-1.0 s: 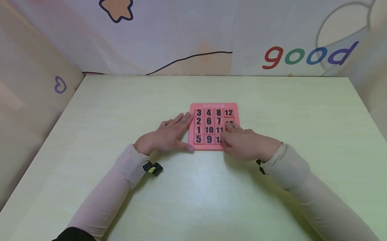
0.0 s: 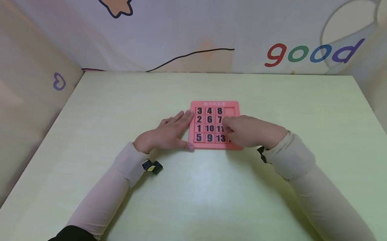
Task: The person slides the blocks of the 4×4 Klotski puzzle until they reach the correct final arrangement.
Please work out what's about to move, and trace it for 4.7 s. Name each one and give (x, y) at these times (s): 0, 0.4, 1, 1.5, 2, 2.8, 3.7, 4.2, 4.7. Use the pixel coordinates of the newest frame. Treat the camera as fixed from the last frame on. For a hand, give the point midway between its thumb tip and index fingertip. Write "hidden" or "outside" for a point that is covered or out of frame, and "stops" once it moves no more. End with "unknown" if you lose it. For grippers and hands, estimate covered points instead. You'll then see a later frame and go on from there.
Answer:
pink number 8 tile: (220, 111) (221, 111) (221, 111) (230, 110) stops
pink number 4 tile: (210, 111) (210, 111) (210, 111) (210, 111) (218, 111) stops
pink number 3 tile: (200, 111) (200, 111) (200, 111) (200, 111) (200, 111) (202, 111) (210, 109) stops
pink number 2 tile: (199, 119) (199, 119) (199, 119) (199, 119) (199, 119) hidden hidden (200, 119) (201, 111)
right hand: (226, 133) (217, 124) (219, 123) (210, 123) (214, 121) (197, 123) (198, 127) (201, 132) (202, 126)

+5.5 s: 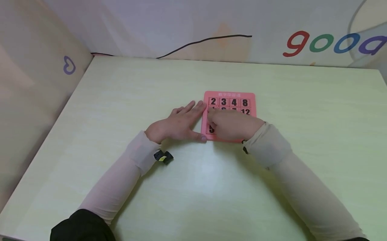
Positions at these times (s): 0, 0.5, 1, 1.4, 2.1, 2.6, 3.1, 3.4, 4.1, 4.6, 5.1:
pink number 15 tile: hidden (246, 121) (246, 121) (246, 121) (246, 121) (246, 121) (246, 121) (246, 121) (246, 121) (246, 130) hidden
pink number 5 tile: (212, 130) (212, 127) (212, 125) (212, 118) stops
pink number 13 tile: (235, 132) (235, 132) (235, 132) (235, 132) (235, 132) (234, 130) (224, 129) stops
pink number 14 tile: (246, 131) (246, 131) (246, 131) (246, 131) (246, 131) (246, 131) (246, 131) (246, 130) (234, 131) stops
right hand: (213, 128) (212, 139) (207, 140) (214, 139) (205, 142) (220, 142) (218, 144) (228, 141) (231, 136) (233, 151) (238, 139)

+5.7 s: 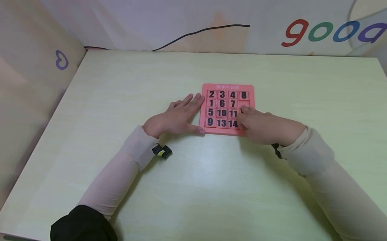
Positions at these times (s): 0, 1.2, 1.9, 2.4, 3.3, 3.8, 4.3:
pink number 4 tile: (233, 95) (233, 95) (236, 96) (244, 96) stops
pink number 3 tile: (222, 94) (222, 94) (222, 94) (222, 94) (234, 96) stops
pink number 2 tile: (212, 94) (212, 94) (212, 94) (212, 94) (212, 94) (212, 95) (221, 96)
right hand: (240, 129) (228, 121) (223, 113) (226, 111) (223, 107) (208, 102) (212, 106)

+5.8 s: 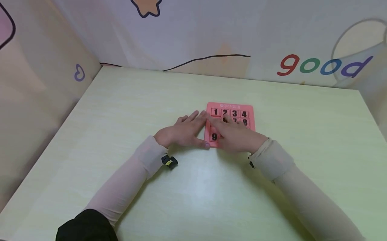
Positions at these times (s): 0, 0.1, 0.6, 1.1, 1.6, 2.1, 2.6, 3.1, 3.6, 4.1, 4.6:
pink number 9 tile: (215, 137) (215, 137) (215, 136) (215, 136) (215, 128) stops
pink number 13 tile: (225, 138) (225, 138) (225, 138) (225, 138) (225, 138) (224, 138) (224, 138) (214, 137) stops
pink number 14 tile: (236, 140) (236, 140) (236, 140) (236, 140) (236, 140) (236, 140) (236, 140) (236, 140) (235, 139) (235, 139) (226, 138)
right hand: (212, 127) (211, 126) (216, 141) (216, 145) (215, 139) (219, 144) (218, 149) (207, 148) (229, 151) (236, 151) (225, 149)

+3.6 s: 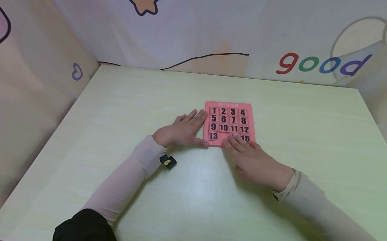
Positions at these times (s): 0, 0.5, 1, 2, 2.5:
pink number 14 tile: (234, 138) (234, 138) (225, 137) stops
right hand: (228, 150) (235, 150) (225, 149) (242, 150) unknown

